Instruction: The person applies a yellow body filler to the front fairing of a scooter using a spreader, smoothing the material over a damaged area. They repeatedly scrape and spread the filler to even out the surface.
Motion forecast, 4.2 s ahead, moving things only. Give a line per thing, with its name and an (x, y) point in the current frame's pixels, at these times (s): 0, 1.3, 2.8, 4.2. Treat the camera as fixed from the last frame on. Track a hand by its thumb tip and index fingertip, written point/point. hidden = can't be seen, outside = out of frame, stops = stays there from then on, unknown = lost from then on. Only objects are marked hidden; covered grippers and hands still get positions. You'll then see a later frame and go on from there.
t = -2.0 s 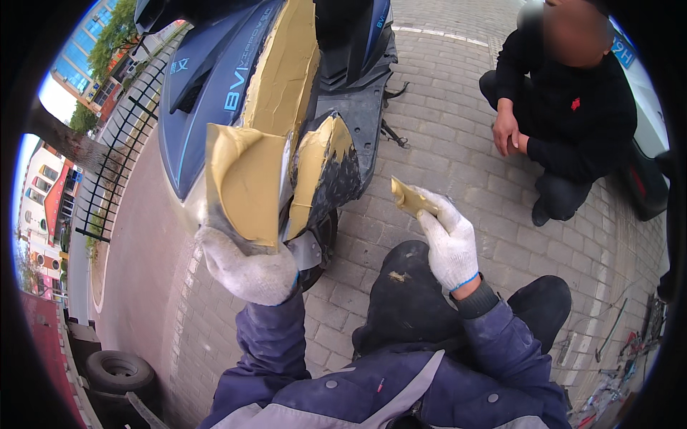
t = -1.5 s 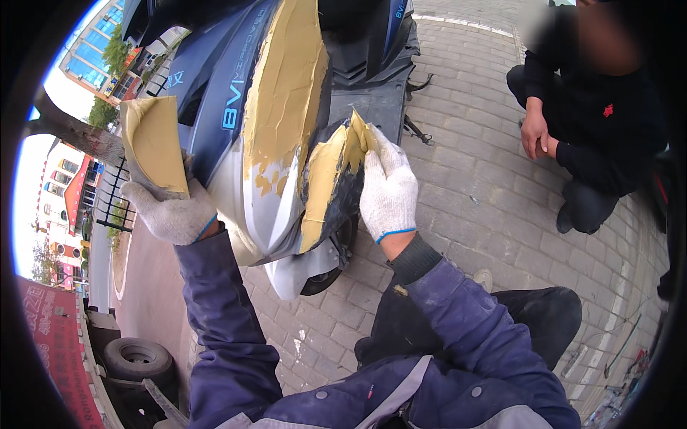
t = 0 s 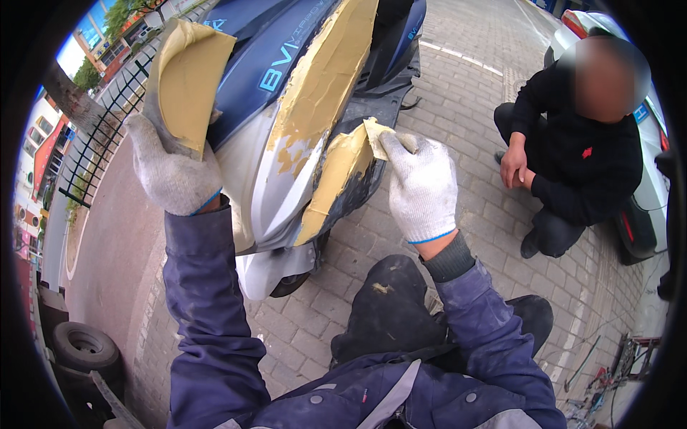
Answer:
large rectangular metal scraper plate: (187, 88) (168, 82) (176, 110) (372, 262)
small yellow filler-coated spreader: (379, 137) (335, 221) (368, 233) (410, 250)
left hand: (129, 122)/(163, 81) (120, 123)/(149, 79) (125, 155)/(156, 113) (356, 287)/(361, 256)
right hand: (398, 164)/(389, 139) (344, 242)/(342, 212) (372, 251)/(372, 227) (416, 265)/(409, 243)

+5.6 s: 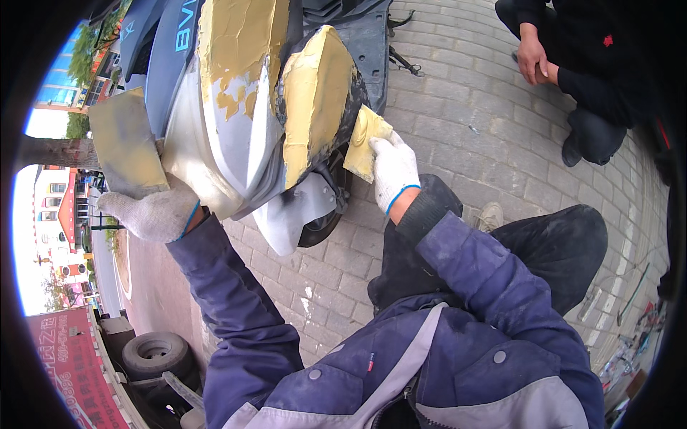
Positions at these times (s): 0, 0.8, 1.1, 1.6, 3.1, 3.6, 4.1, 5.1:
small yellow filler-coated spreader: (366, 144) (312, 168) (319, 190) (374, 94) (347, 107) (360, 84) (336, 70) (360, 66)
right hand: (370, 139)/(370, 124) (301, 187)/(319, 141) (329, 200)/(327, 167) (375, 101)/(376, 84) (364, 127)/(360, 98) (356, 98)/(359, 75) (340, 100)/(343, 66) (378, 77)/(363, 64)

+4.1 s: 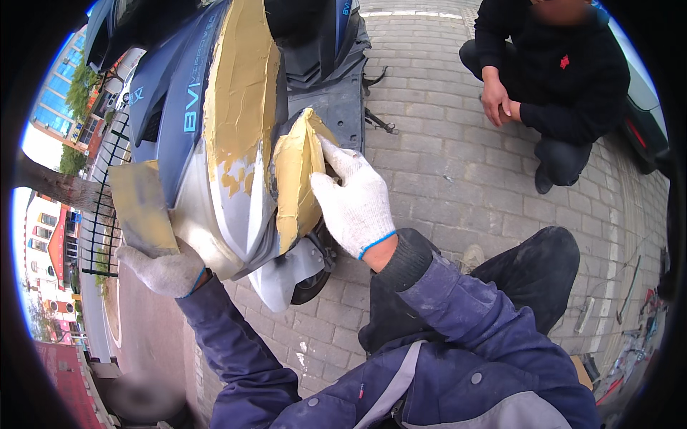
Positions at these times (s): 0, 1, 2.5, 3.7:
large rectangular metal scraper plate: (142, 208) (139, 210) (142, 204) (334, 283)
small yellow filler-coated spreader: (318, 148) (338, 138) (326, 122) (359, 236)
left hand: (118, 254)/(126, 213) (116, 260)/(124, 213) (120, 254)/(126, 206) (284, 300)/(322, 269)
right hand: (323, 175)/(324, 143) (355, 147)/(341, 136) (342, 145)/(335, 124) (367, 269)/(359, 239)

